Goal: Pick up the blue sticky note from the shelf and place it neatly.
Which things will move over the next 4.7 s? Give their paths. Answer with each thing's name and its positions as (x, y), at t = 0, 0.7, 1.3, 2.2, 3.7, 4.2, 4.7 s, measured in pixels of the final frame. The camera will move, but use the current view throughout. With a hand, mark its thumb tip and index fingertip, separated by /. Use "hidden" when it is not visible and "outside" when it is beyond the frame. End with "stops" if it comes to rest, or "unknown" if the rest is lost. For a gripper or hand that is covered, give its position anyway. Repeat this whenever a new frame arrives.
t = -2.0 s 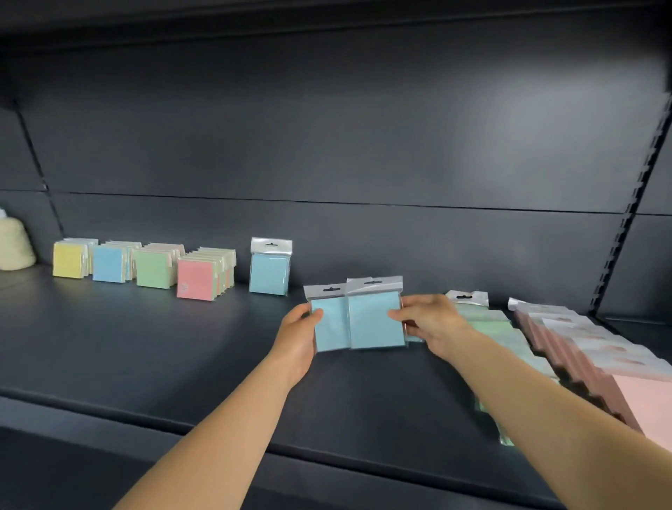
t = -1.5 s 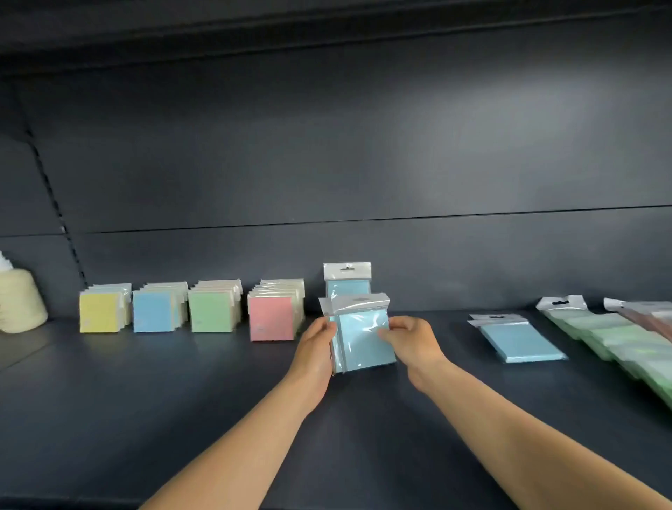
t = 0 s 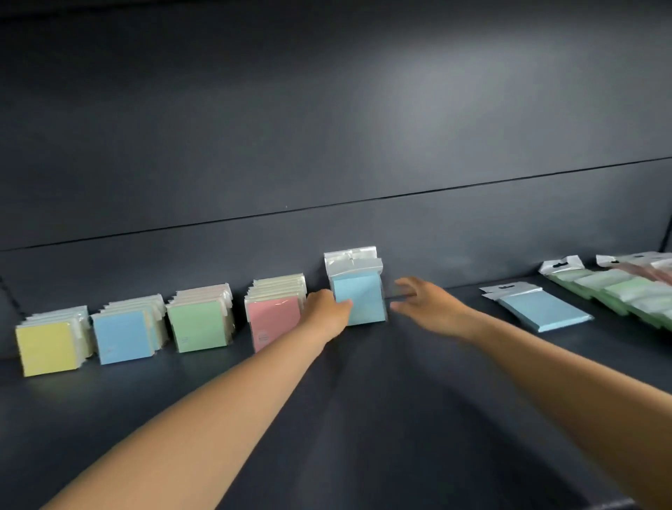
blue sticky note pack: (541, 308) (541, 308) (545, 306) (432, 294) (460, 309) (399, 328) hidden
blue sticky note pack: hidden hidden hidden (534, 299) (552, 298) (459, 330) (370, 307)
left hand: (346, 300)/(339, 309) (590, 392)/(536, 350) (557, 306)/(545, 315) (446, 293)/(448, 287) (479, 316)/(474, 299) (446, 344)/(429, 316) (356, 317)/(352, 286)
right hand: (389, 303)/(394, 282) outside (666, 299)/(632, 272) (518, 307)/(549, 293) (564, 304)/(553, 295) (463, 333)/(459, 324) (384, 314)/(382, 292)

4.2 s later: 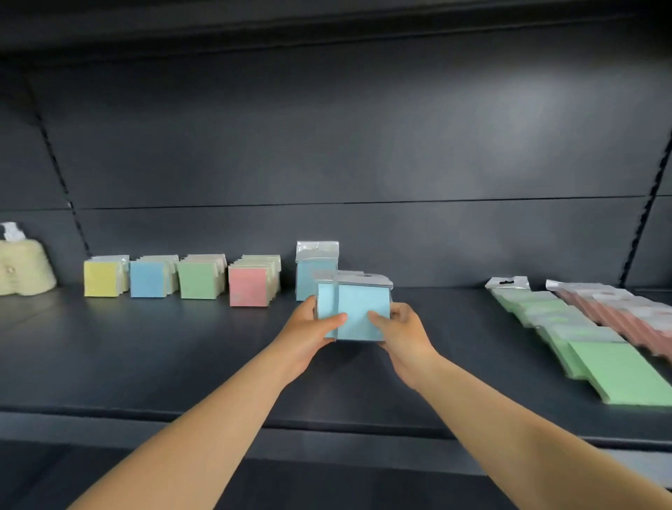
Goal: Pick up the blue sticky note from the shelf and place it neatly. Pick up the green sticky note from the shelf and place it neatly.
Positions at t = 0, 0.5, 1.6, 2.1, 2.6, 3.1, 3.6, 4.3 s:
blue sticky note pack: (363, 309) (313, 286) stops
green sticky note pack: (622, 370) (622, 370) (622, 370) (622, 370) (622, 370) (645, 377) (568, 354) (456, 314)
green sticky note pack: hidden hidden hidden hidden hidden hidden (618, 350) (545, 345)
left hand: (346, 315)/(344, 296) (303, 292)/(306, 269) (312, 293)/(307, 289) (328, 334)/(323, 311) (481, 406)/(460, 349) (621, 365)/(563, 360) (546, 359)/(540, 353) (441, 325)/(432, 315)
right hand: (369, 313)/(373, 308) (322, 292)/(324, 275) (330, 291)/(347, 276) (441, 358)/(456, 317) (669, 445)/(647, 364) (671, 395)/(647, 358) (624, 363)/(646, 367) (544, 356)/(577, 355)

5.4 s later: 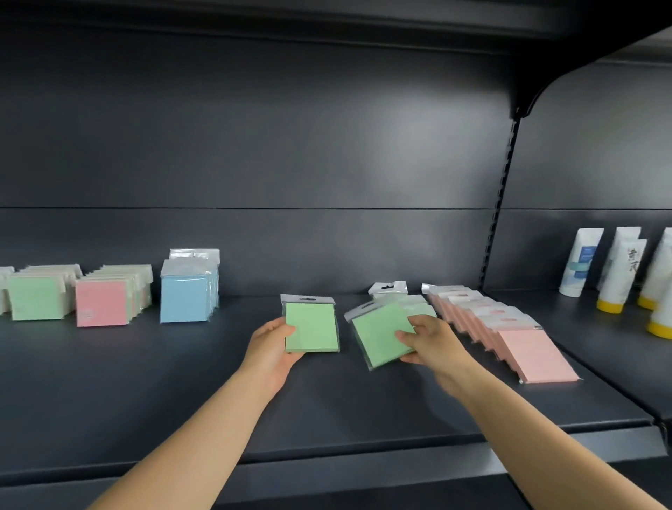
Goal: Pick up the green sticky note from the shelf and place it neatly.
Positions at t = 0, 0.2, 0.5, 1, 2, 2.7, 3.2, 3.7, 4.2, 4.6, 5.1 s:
green sticky note pack: (312, 325) (274, 314) (238, 294) hidden hidden hidden hidden hidden hidden hidden hidden
green sticky note pack: (382, 332) (325, 308) (277, 299) (266, 282) stops
green sticky note pack: hidden (421, 334) (421, 334) (421, 334) (421, 334) (421, 334) (422, 331) (361, 310) (357, 309) (353, 308) hidden
green sticky note pack: hidden hidden hidden hidden hidden hidden hidden (416, 320) (415, 312) (393, 308) (283, 293)
left hand: (293, 332)/(299, 318) (265, 322)/(275, 299) (247, 294)/(257, 284) (251, 285)/(251, 269) (263, 307)/(250, 302) (347, 396)/(330, 357) (417, 340)/(395, 335) (359, 316)/(364, 306) (353, 310)/(358, 303) (373, 316)/(368, 298) (271, 292)/(273, 270)
right hand: (395, 333)/(395, 327) (335, 317)/(335, 313) (285, 306)/(291, 307) (274, 293)/(275, 278) (294, 305)/(302, 295) (465, 425)/(468, 372) (447, 364)/(453, 341) (417, 321)/(428, 315) (422, 314)/(420, 300) (400, 311)/(401, 300) (293, 302)/(296, 280)

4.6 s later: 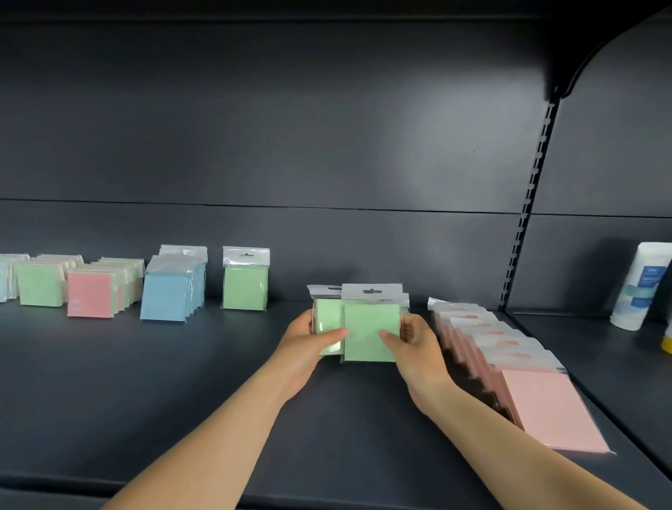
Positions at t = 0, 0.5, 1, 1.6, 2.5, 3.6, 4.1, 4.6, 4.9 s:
green sticky note pack: (372, 327) (253, 300) (246, 289) stops
green sticky note pack: hidden (396, 333) (396, 333) (396, 333) (396, 333) (370, 322) (313, 306) stops
green sticky note pack: hidden (392, 312) (392, 312) (392, 312) (392, 312) (392, 312) (385, 320) (382, 313) (365, 304)
left hand: (347, 334)/(346, 312) (241, 297)/(249, 274) (233, 295)/(228, 272) (233, 296)/(232, 277) (273, 389)/(274, 347) (366, 319)/(365, 316) (307, 303)/(314, 301) stops
right hand: (382, 330)/(385, 318) (262, 310)/(267, 286) (257, 302)/(262, 279) (255, 303)/(263, 287) (385, 436)/(412, 359) (421, 307)/(425, 298) (368, 324)/(389, 306) (374, 328)/(382, 316) (367, 315)/(370, 303)

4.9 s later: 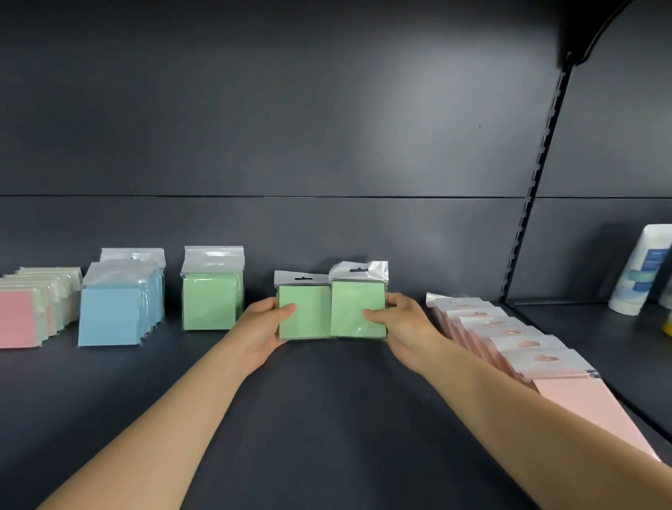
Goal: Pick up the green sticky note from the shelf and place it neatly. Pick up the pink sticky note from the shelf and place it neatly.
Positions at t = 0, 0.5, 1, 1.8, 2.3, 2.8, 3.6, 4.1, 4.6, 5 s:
green sticky note pack: (303, 309) (213, 275) hidden hidden hidden hidden hidden hidden hidden hidden
green sticky note pack: (358, 305) (244, 308) (218, 307) (208, 305) stops
pink sticky note pack: (593, 410) (593, 410) (593, 410) (593, 410) (593, 410) (593, 410) (553, 406) (465, 364) (477, 397) hidden
pink sticky note pack: hidden hidden hidden hidden hidden hidden (594, 396) (569, 390) (526, 377) (374, 319)
left hand: (295, 308)/(303, 304) (221, 305)/(230, 290) (194, 313)/(204, 294) (194, 328)/(195, 310) (182, 476)/(186, 416) outside/(396, 495) (563, 411)/(546, 406) (459, 365)/(455, 350) (507, 370)/(493, 351) (369, 321)/(371, 293)
right hand: (363, 319)/(365, 305) (251, 321)/(261, 289) (214, 319)/(240, 291) (217, 325)/(248, 295) outside/(345, 416) outside (600, 393)/(580, 370) (583, 402)/(570, 365) (539, 384)/(538, 358) (392, 330)/(385, 308)

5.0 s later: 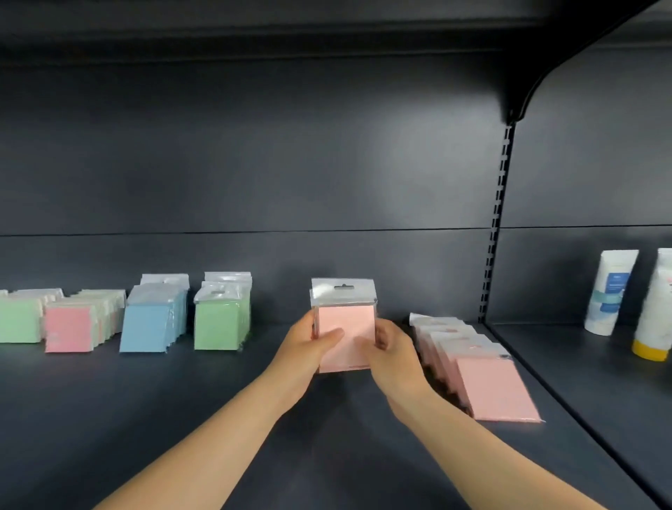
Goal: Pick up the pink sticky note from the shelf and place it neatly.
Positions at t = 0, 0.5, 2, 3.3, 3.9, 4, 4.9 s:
pink sticky note pack: (345, 332) (309, 309) (302, 303) stops
pink sticky note pack: (497, 387) (497, 387) (497, 387) (366, 362) (269, 369) (261, 369) (298, 310)
pink sticky note pack: hidden hidden hidden (478, 379) (447, 383) (436, 381) (302, 336)
left hand: (341, 334)/(344, 311) (300, 316)/(301, 299) (395, 354)/(370, 323) (364, 378)/(361, 362) (241, 382)/(248, 371) (232, 381)/(240, 369) (289, 341)/(297, 321)
right hand: (362, 342)/(358, 324) (318, 319)/(321, 303) (461, 355)/(462, 324) (491, 389)/(524, 388) (433, 401)/(471, 404) (422, 401)/(458, 404) (308, 349)/(317, 327)

